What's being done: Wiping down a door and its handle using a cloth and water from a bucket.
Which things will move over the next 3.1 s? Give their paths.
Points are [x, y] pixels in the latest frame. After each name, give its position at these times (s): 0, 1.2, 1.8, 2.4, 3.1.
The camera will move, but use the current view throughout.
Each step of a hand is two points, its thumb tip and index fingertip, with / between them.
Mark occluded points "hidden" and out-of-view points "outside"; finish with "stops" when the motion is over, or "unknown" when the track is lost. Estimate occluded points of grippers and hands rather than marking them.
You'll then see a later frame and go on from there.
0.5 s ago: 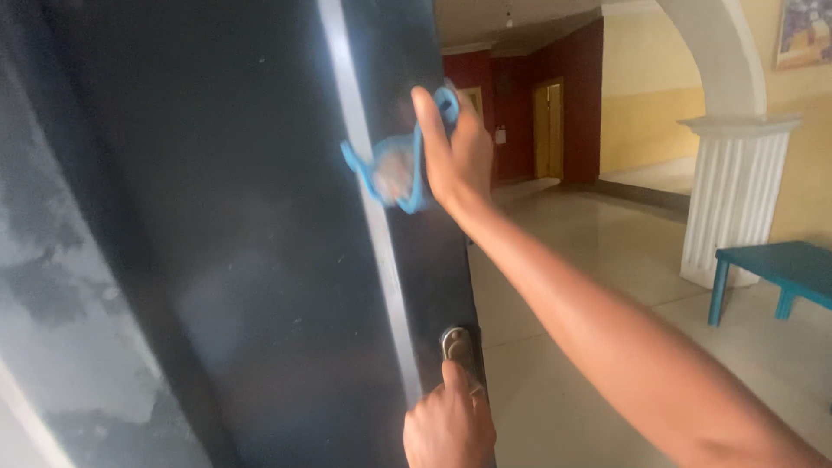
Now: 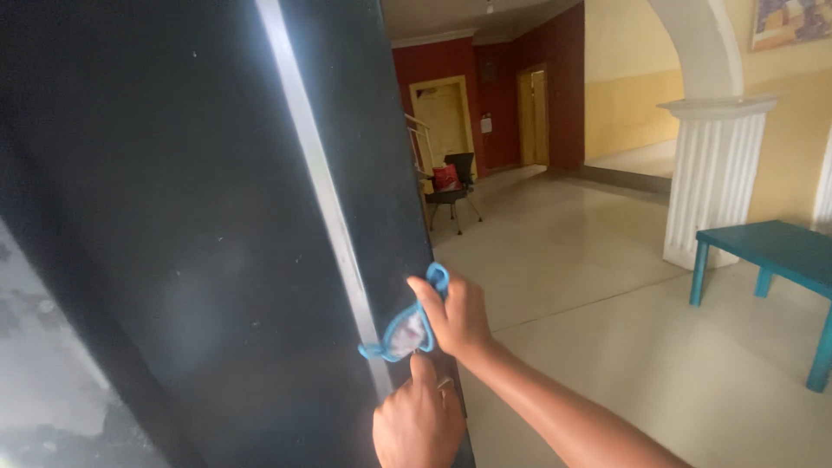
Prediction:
blue cleaning cloth: [410, 325] [413, 317] [481, 426] outside [462, 450]
left hand: [445, 387]/[424, 374] [444, 383]/[426, 379] [447, 395]/[431, 385] [465, 376]/[436, 373] [457, 369]/[429, 379]
right hand: [414, 278]/[432, 299] [405, 265]/[423, 277] [479, 386]/[460, 405] [463, 419]/[466, 424] [477, 437]/[483, 426]

